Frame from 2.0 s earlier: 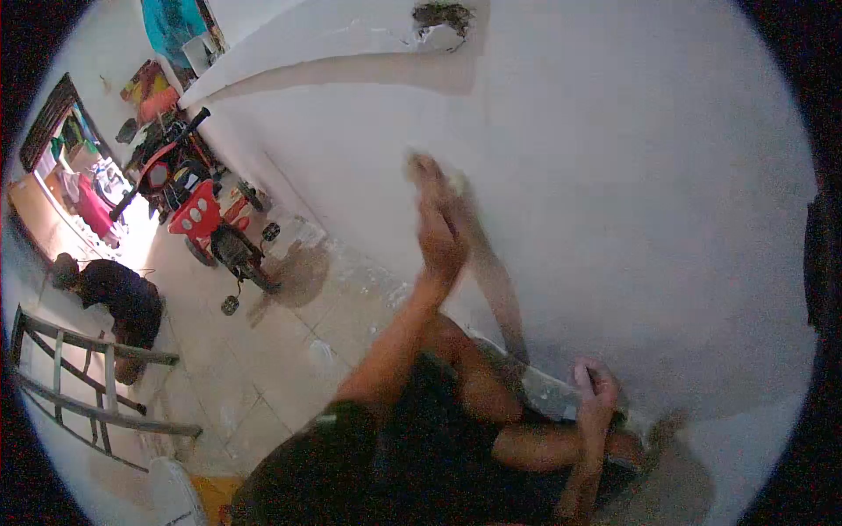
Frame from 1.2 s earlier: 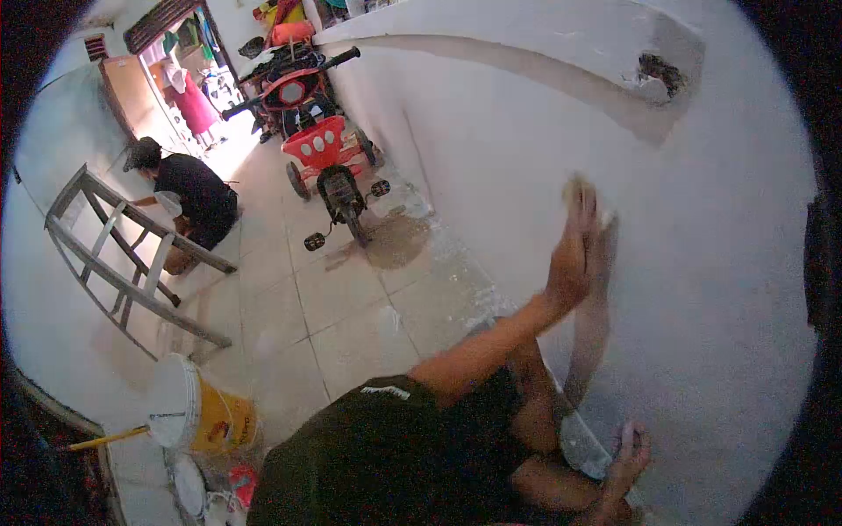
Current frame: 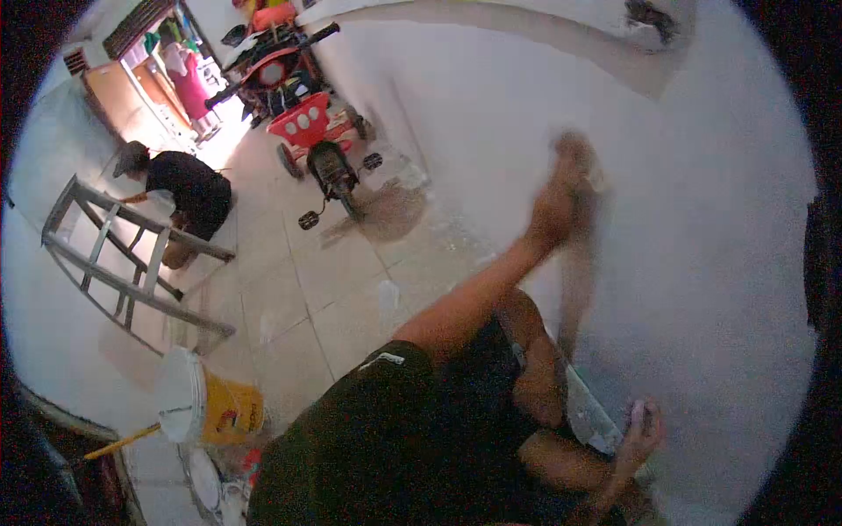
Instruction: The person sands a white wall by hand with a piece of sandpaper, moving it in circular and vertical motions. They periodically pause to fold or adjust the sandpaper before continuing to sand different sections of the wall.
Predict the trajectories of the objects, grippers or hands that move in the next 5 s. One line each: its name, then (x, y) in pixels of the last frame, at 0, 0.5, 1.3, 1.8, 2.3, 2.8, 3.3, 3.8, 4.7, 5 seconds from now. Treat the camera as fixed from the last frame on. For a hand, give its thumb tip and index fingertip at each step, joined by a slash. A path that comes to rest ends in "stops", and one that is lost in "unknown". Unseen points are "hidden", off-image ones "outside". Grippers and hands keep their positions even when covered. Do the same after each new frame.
folded whitish sandpaper: (579, 163) (557, 145) (617, 371) (611, 396) (643, 407) hidden hidden hidden (708, 155) hidden
small dark gray sandpaper piece: (643, 418) (644, 416) (612, 405) hidden hidden hidden hidden hidden hidden hidden
left hand: (582, 180)/(569, 147) (559, 162)/(554, 140) (609, 365)/(608, 354) (583, 392)/(586, 381) (572, 413)/(575, 407) (568, 425)/(573, 417) (580, 421)/(586, 413) (588, 422)/(595, 413) (575, 423)/(585, 410) (573, 427)/(584, 413)
right hand: (644, 401)/(644, 396) (642, 398)/(642, 394) (640, 389)/(636, 384) (616, 401)/(629, 392) (646, 417)/(657, 413) unknown

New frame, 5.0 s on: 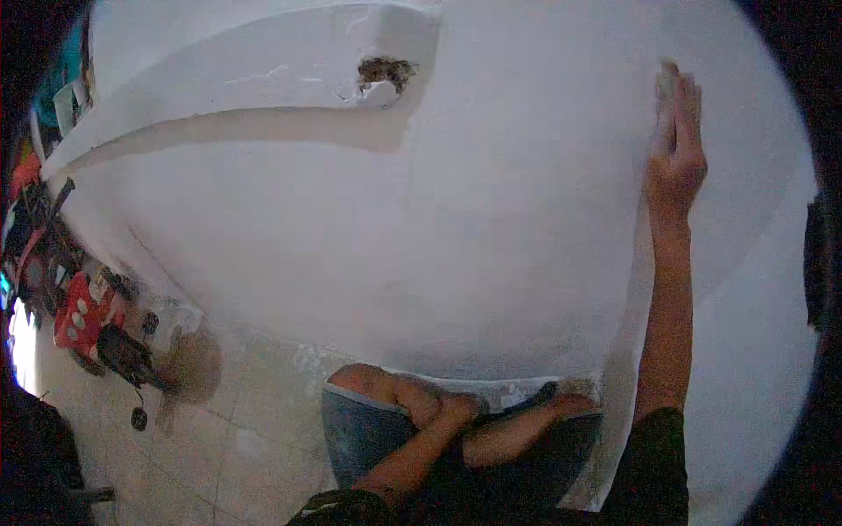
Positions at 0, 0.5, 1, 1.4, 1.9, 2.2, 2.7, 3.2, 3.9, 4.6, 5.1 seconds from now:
folded whitish sandpaper: (666, 87) (583, 121) (492, 172) (445, 148) (514, 40) (586, 113) (605, 110) (603, 206) hidden hidden hidden
left hand: (484, 406)/(481, 391) (485, 412)/(482, 399) (488, 400)/(480, 381) (486, 407)/(481, 398) (486, 410)/(481, 401) (487, 412)/(483, 399) (487, 411)/(486, 400) (532, 423)/(537, 412) (612, 350)/(614, 338) (484, 382)/(483, 374) (481, 388)/(480, 381)
right hand: (661, 117)/(667, 77) (597, 149)/(587, 109) (526, 190)/(509, 152) (488, 178)/(462, 136) (546, 100)/(530, 54) (581, 154)/(570, 112) (594, 149)/(588, 109) (605, 226)/(606, 195) (620, 231)/(629, 180) (623, 196)/(614, 152) (581, 225)/(624, 174)

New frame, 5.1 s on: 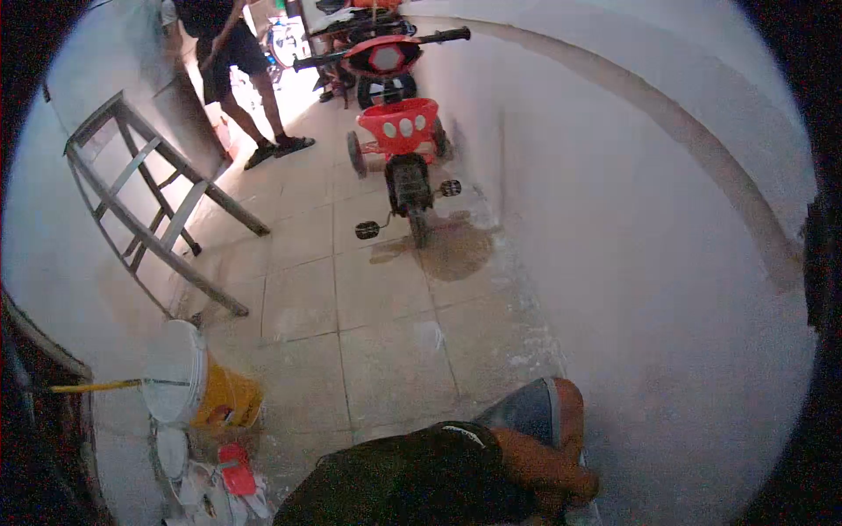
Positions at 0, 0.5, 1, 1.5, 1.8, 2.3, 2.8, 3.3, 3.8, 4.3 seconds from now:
folded whitish sandpaper: hidden hidden hidden hidden (746, 442) hidden (763, 432) (771, 430) (759, 444) (762, 425)

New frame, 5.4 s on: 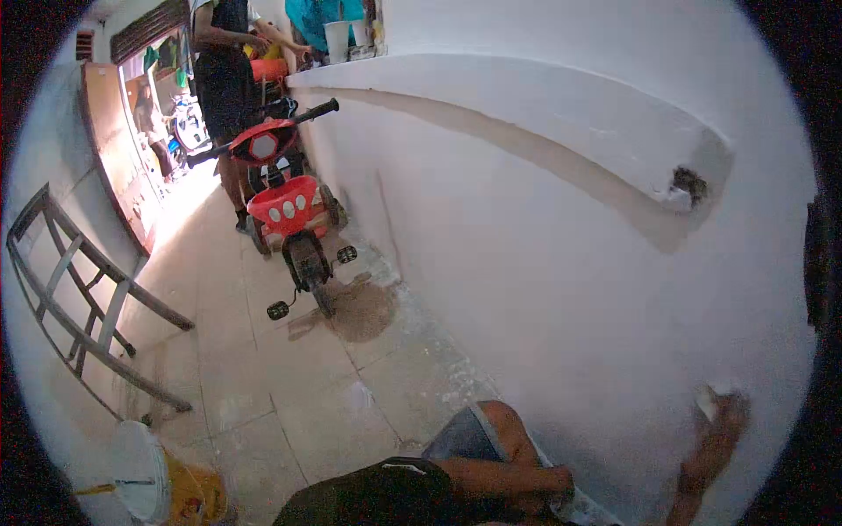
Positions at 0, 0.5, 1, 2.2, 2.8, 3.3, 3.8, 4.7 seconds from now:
folded whitish sandpaper: (713, 400) (710, 381) (713, 353) (720, 389) (764, 377) (746, 379) (767, 370) (705, 366)
right hand: (718, 421)/(735, 394) (716, 401)/(737, 372) (712, 388)/(728, 355) (710, 418)/(731, 381) (764, 400)/(774, 371) (753, 405)/(769, 373) (765, 388)/(774, 351) (720, 384)/(732, 354)

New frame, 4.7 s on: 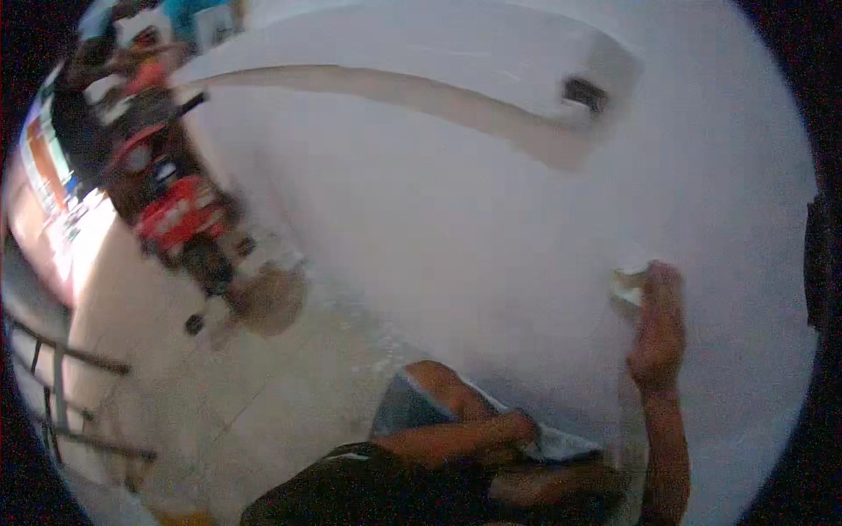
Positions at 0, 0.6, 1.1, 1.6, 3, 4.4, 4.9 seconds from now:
folded whitish sandpaper: (631, 281) (710, 348) (738, 381) (676, 387) (559, 412) hidden (705, 417)
small dark gray sandpaper piece: hidden (530, 446) (532, 453) (560, 454) hidden hidden (513, 425)
left hand: (537, 431)/(542, 422) (538, 455)/(542, 447) (539, 463)/(543, 454) (555, 460)/(558, 451) outside (572, 455)/(587, 450) (530, 425)/(526, 418)
right hand: (654, 297)/(660, 265) (717, 358)/(731, 332) (721, 388)/(732, 367) (678, 402)/(692, 377) (566, 425)/(570, 415) (575, 437)/(589, 427) (710, 423)/(717, 415)

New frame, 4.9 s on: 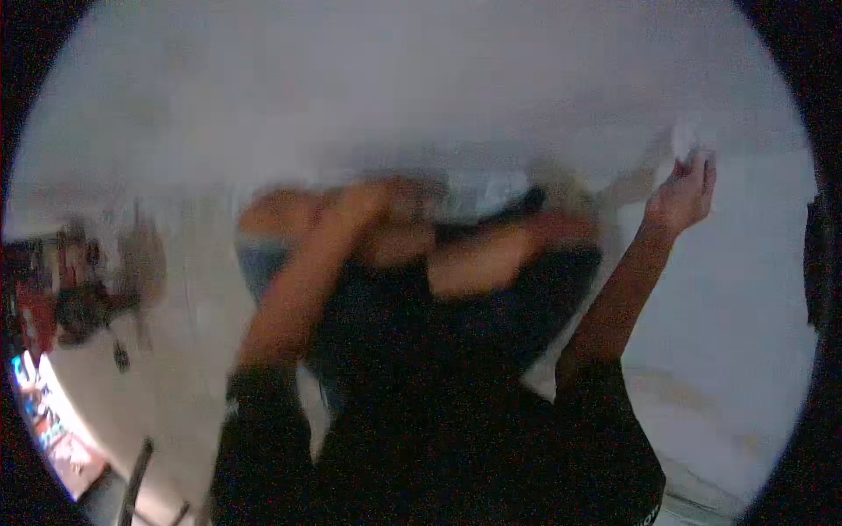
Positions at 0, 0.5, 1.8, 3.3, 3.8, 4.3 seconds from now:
folded whitish sandpaper: (687, 142) (676, 55) hidden hidden hidden hidden
small dark gray sandpaper piece: (418, 199) (422, 190) (431, 188) (432, 191) (445, 185) (445, 186)
right hand: (698, 152)/(701, 142) (663, 71)/(682, 53) unknown

